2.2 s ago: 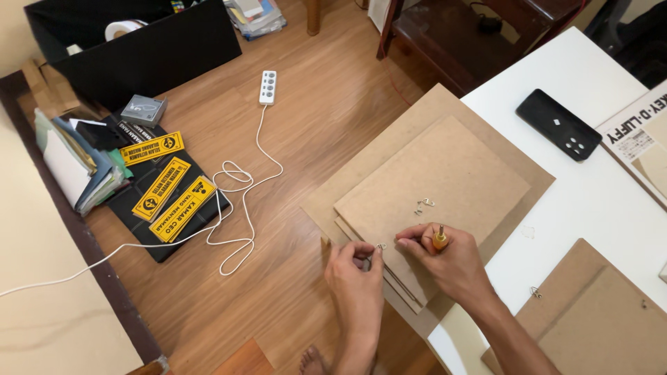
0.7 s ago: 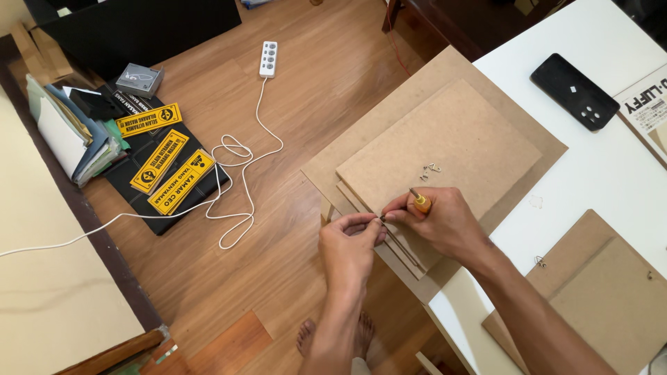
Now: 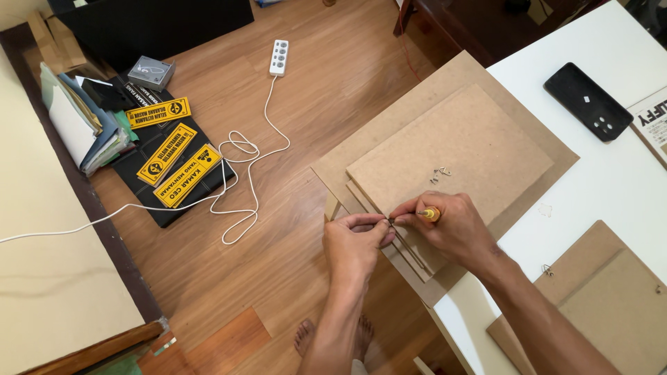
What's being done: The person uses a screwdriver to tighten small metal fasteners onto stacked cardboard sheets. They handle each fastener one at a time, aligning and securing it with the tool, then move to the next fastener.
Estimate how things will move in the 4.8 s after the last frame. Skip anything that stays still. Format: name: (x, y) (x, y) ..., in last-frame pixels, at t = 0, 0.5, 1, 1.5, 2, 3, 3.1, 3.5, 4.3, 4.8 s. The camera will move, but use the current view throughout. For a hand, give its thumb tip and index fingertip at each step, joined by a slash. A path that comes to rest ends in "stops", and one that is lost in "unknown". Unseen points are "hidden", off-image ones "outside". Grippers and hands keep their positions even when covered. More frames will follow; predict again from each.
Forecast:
yellow-orange screwdriver: (428, 215) (419, 229) (437, 220) (432, 232) (443, 220) (437, 227) (437, 227) (440, 226) (433, 227) (434, 227)
right hand: (402, 219)/(410, 222) (402, 224)/(414, 225) (406, 219)/(434, 226) (403, 226)/(412, 224) (406, 221)/(444, 223) (443, 237)/(440, 220) (444, 239)/(442, 224) (449, 236)/(442, 217) (440, 234)/(437, 222) (441, 235)/(441, 226)

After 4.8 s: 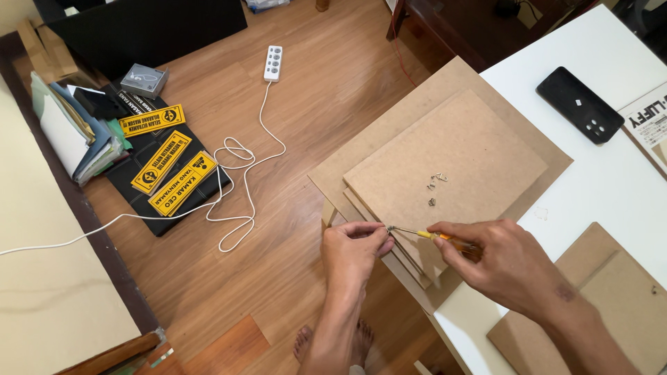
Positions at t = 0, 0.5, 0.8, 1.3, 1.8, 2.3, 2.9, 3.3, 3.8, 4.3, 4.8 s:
yellow-orange screwdriver: (428, 235) (428, 233) (426, 233) (412, 223) (404, 221) (392, 222) (394, 224) (395, 225) (401, 220) (403, 218) (395, 223)
right hand: (436, 244)/(436, 234) (436, 244)/(435, 233) (427, 242)/(425, 227) (422, 230)/(423, 230) (406, 221)/(430, 215) (401, 219)/(411, 212) (399, 217)/(418, 205) (404, 216)/(435, 219) (411, 228)/(418, 202) (397, 227)/(410, 200) (401, 217)/(428, 216)

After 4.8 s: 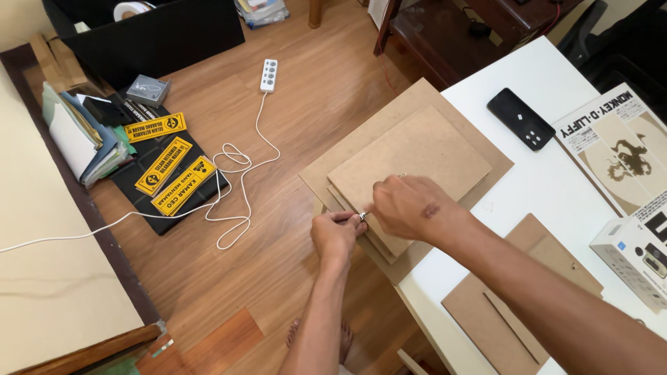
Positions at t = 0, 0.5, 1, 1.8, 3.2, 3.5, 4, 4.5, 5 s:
yellow-orange screwdriver: (369, 213) (371, 213) (367, 216) (373, 212) (368, 218) (369, 217) (371, 215) (447, 184) (482, 221)
brown cardboard sheet: (409, 178) (409, 178) (409, 178) (409, 178) (409, 178) (409, 178) (409, 178) (414, 180) (419, 190)
small metal hanger fastener: (363, 216) (360, 219) (362, 218) (364, 218) (363, 220) (361, 219) (366, 217) (368, 217) (385, 238)
small metal hanger fastener: (402, 197) (402, 197) (402, 197) (402, 197) (402, 197) (402, 197) (402, 197) (402, 197) (415, 212)
left hand: (356, 215)/(355, 215) (355, 216)/(354, 216) (356, 216)/(354, 217) (358, 215)/(357, 214) (359, 217)/(357, 217) (360, 218)/(359, 217) (359, 216)/(359, 214) (361, 215)/(362, 218) (381, 239)/(382, 244)
right hand: (373, 208)/(395, 207) (367, 219)/(382, 199) (383, 213)/(383, 208) (375, 200)/(387, 206) (372, 205)/(383, 204) (364, 221)/(376, 212) (381, 204)/(393, 203) (429, 188)/(443, 211) (445, 222)/(460, 231)

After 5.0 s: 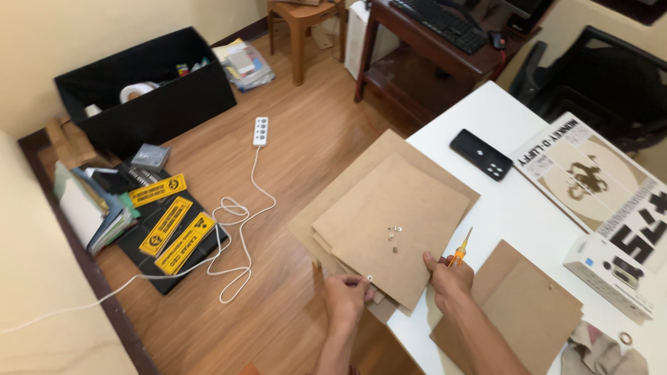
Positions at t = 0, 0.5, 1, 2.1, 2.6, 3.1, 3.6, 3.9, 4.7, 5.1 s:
yellow-orange screwdriver: (461, 251) (557, 314) outside outside (614, 356) (617, 370) (518, 297) (416, 262) (368, 246) (373, 241)
brown cardboard sheet: (396, 229) (485, 277) (538, 337) (539, 331) stops
small metal hanger fastener: (369, 279) (443, 333) outside hidden outside hidden hidden hidden hidden hidden
small metal hanger fastener: (395, 250) (475, 298) (532, 362) hidden hidden hidden hidden (388, 281) (341, 270) (339, 269)
left hand: (366, 280)/(367, 285) (417, 281)/(404, 277) (470, 346)/(463, 330) (519, 373)/(517, 374) (518, 364)/(521, 359) (541, 373)/(539, 371) (441, 308)/(438, 303) (361, 294)/(359, 291) (337, 275)/(328, 270) (336, 271)/(327, 265)
right hand: (427, 256)/(442, 263) (515, 309)/(528, 319) outside (551, 372)/outside (566, 344)/(564, 345) (568, 356)/(568, 357) (479, 304)/(481, 299) (388, 280)/(393, 273) (345, 266)/(358, 269) (353, 263)/(358, 263)

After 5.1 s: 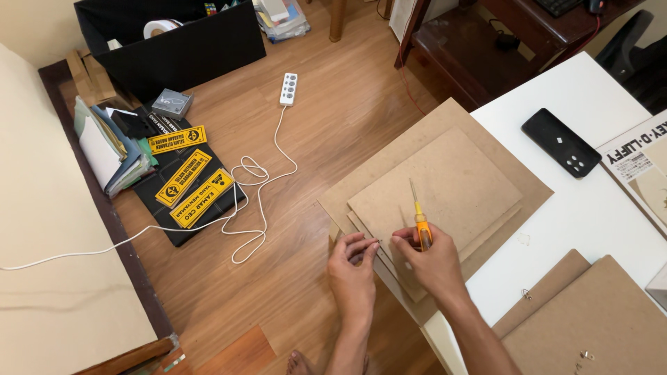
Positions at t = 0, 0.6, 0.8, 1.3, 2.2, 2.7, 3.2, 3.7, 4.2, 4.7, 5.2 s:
yellow-orange screwdriver: (420, 216) (426, 211) (427, 208) (420, 208) (418, 207) (412, 214) (410, 225) (409, 226) (405, 230) (414, 225) (417, 246)
left hand: (374, 243)/(364, 235) (382, 244)/(364, 225) (381, 243)/(366, 221) (377, 247)/(369, 242) (380, 242)/(378, 246) (376, 241)/(378, 249) (372, 236)/(372, 241) stops
right hand: (395, 237)/(398, 237) (395, 236)/(415, 237) (394, 234)/(417, 235) (392, 233)/(404, 235) (392, 231)/(412, 235) (389, 233)/(412, 240) (387, 234)/(401, 240) (386, 236)/(394, 237) (386, 236)/(403, 245) (408, 232)/(418, 237) (414, 251)/(422, 247)

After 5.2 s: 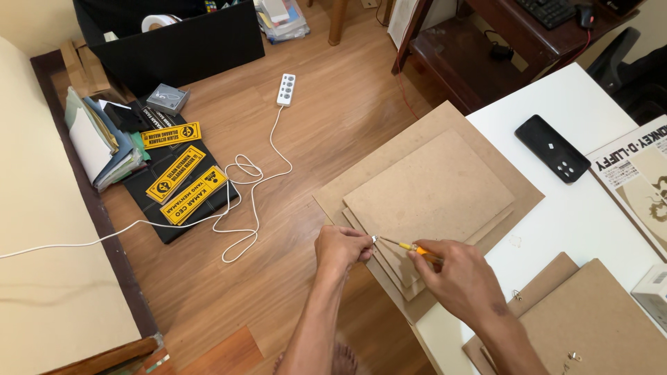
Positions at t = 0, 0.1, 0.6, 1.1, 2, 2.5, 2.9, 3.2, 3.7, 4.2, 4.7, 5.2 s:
yellow-orange screwdriver: (412, 248) (410, 249) (406, 246) (397, 235) (379, 232) (378, 229) (382, 229) (375, 232) hidden hidden hidden hidden
right hand: (409, 253)/(416, 249) (409, 254)/(413, 250) (407, 254)/(412, 246) (397, 243)/(406, 233) (382, 226)/(401, 225) (382, 229)/(392, 217) (390, 224)/(383, 215) (378, 222)/(394, 216) (379, 228)/(387, 215) (380, 239)/(390, 215) (382, 237)/(386, 221) (382, 237)/(387, 219)

